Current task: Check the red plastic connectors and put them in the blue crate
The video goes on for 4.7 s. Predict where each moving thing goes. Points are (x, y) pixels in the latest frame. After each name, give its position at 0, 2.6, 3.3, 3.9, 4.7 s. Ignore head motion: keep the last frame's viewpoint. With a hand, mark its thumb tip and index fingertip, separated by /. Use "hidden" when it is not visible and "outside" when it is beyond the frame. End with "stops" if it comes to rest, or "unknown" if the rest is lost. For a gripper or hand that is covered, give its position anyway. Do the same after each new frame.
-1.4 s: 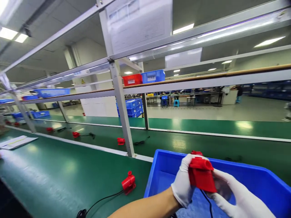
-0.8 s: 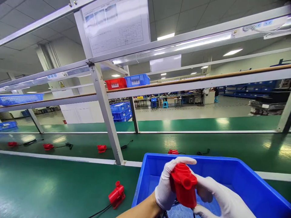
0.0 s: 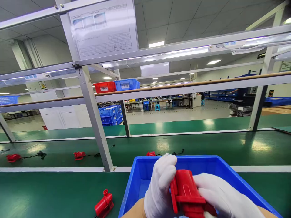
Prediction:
red plastic pump with black cord: (187, 194) (164, 185) (183, 172) (185, 187) (179, 184)
left hand: (187, 196)/(176, 170) (197, 194)/(197, 205) (169, 166)/(202, 182) (167, 167)/(201, 189) (163, 162)/(183, 174)
right hand: (201, 216)/(190, 198) (175, 180)/(171, 191) (190, 175)/(179, 157) (189, 177)/(175, 167) (182, 201)/(181, 169)

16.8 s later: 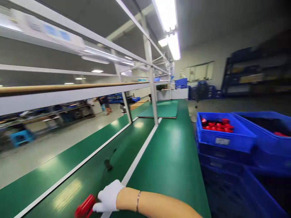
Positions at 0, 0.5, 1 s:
right hand: (95, 213)/(108, 202) (236, 138)/(237, 143) (242, 136)/(242, 134)

